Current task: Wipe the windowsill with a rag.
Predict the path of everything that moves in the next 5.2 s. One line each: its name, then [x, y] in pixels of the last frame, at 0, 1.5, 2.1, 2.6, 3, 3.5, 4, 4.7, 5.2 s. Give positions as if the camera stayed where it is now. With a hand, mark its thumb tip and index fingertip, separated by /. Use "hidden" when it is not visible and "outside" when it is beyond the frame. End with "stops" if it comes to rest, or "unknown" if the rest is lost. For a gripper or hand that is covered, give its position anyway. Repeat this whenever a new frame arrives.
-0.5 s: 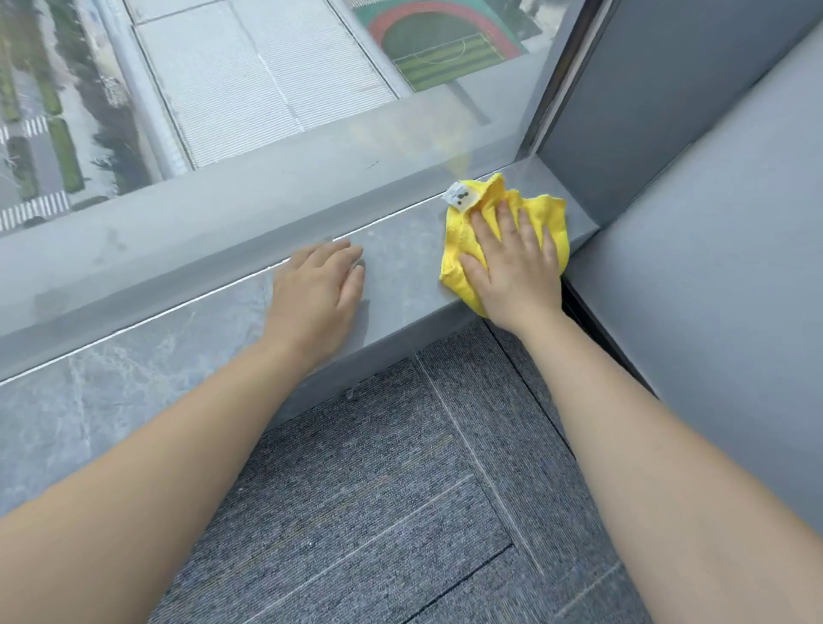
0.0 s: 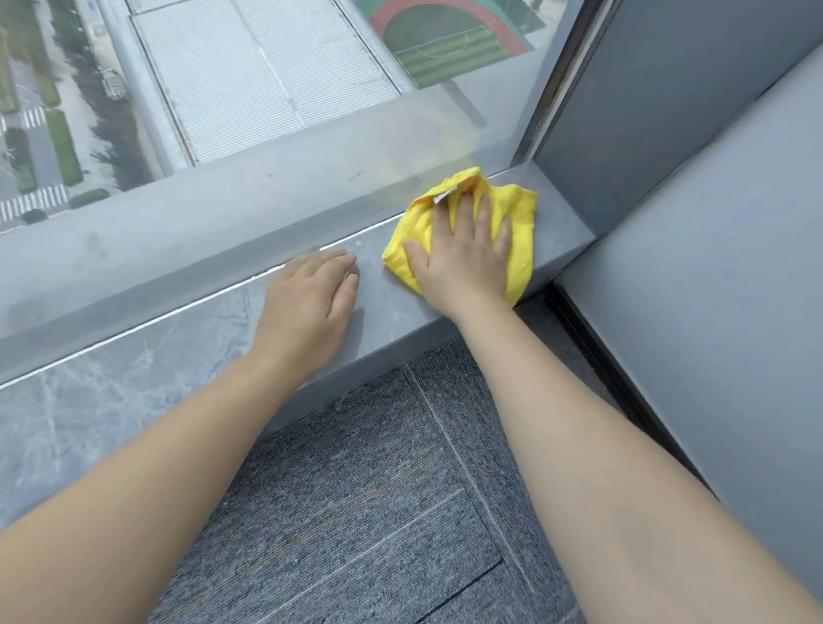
yellow rag: [463, 234] [392, 416] hidden hidden hidden hidden hidden hidden hidden
left hand: [351, 275]/[351, 257] [257, 361]/[276, 319] unknown
right hand: [409, 236]/[441, 194] [411, 340]/[371, 372] unknown

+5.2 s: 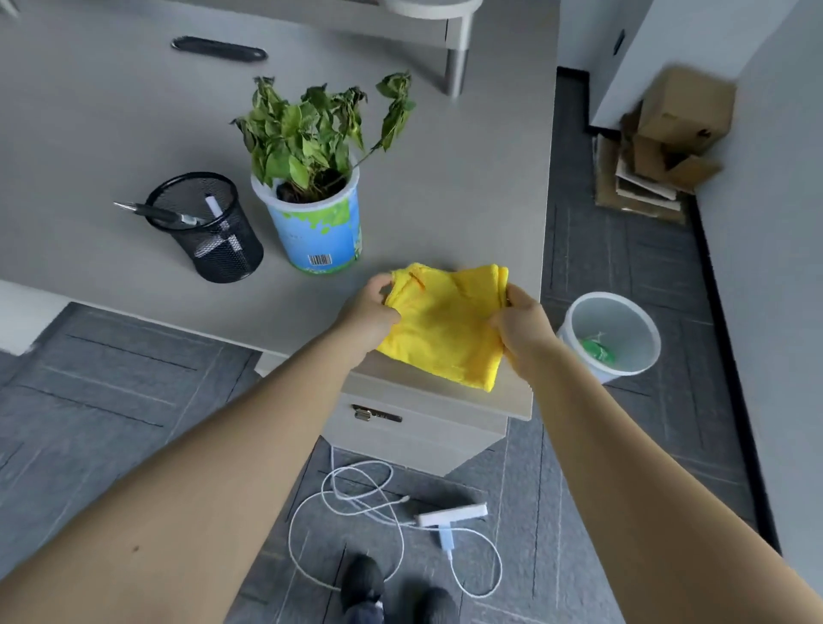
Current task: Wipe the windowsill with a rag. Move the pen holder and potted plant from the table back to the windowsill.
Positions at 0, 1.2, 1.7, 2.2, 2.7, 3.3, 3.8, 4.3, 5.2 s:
black mesh pen holder: [210, 229] [206, 224] [209, 229] [362, 247] outside hidden hidden hidden outside
plant in blue pot: [312, 212] [304, 198] [314, 203] [566, 226] outside hidden hidden hidden outside
left hand: [403, 319]/[400, 280] [240, 243]/[198, 212] [241, 241]/[215, 212] [406, 288]/[360, 213] outside unknown
right hand: [496, 329]/[479, 296] [276, 242]/[338, 202] [288, 237]/[347, 199] [492, 269]/[596, 205] outside unknown

